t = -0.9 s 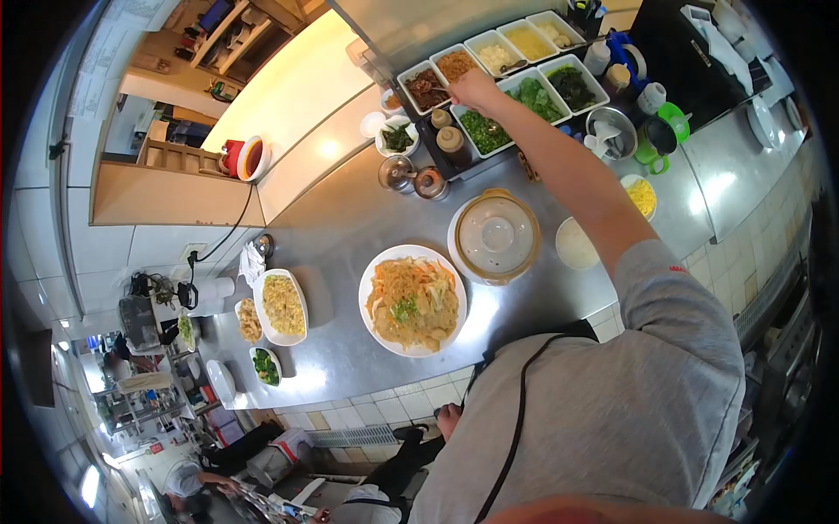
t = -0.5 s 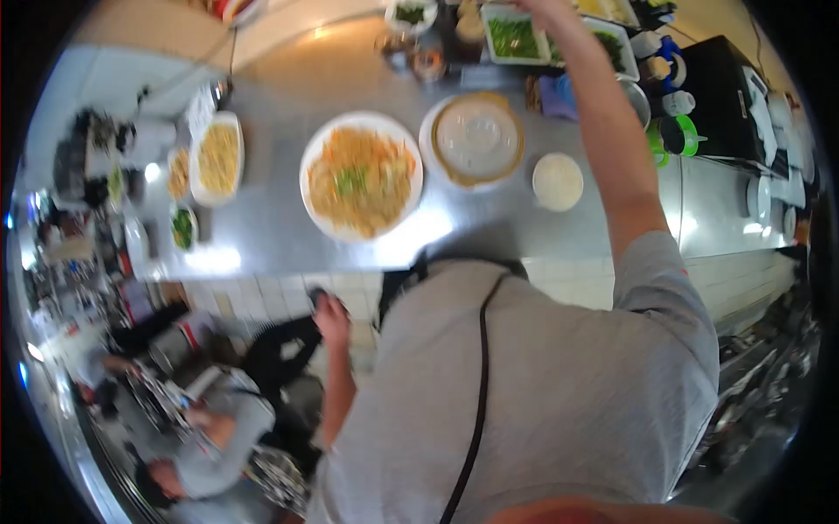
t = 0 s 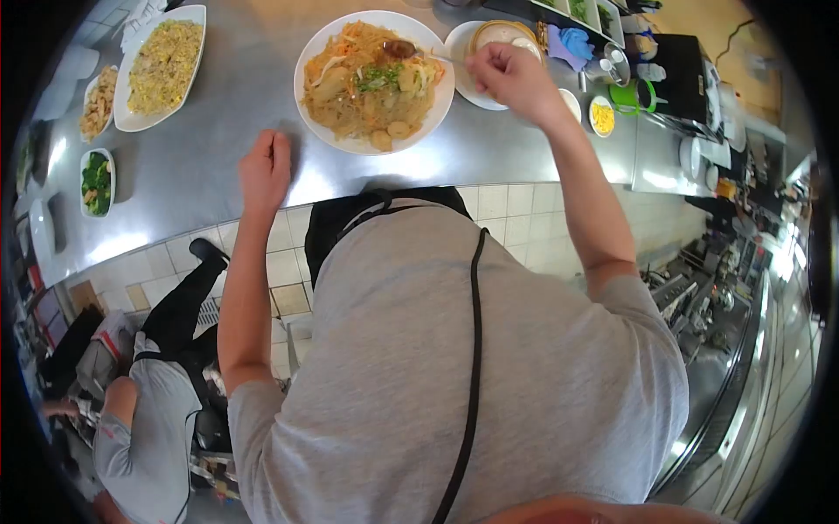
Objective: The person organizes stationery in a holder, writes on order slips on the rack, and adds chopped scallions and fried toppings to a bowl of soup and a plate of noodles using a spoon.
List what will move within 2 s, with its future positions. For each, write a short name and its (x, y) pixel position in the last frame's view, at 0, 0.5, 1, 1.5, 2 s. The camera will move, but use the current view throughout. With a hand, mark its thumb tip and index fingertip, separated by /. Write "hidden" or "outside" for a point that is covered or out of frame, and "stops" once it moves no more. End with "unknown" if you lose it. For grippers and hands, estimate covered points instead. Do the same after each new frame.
metal spoon: (430, 55) (466, 3) outside hidden hidden
left hand: (280, 136)/(282, 144) (272, 124)/(274, 136) (270, 143)/(275, 162) (272, 132)/(275, 148) (300, 127)/(313, 137)
right hand: (469, 64)/(474, 76) (512, 26)/(517, 40) outside (533, 25)/(537, 30) (446, 118)/(433, 123)

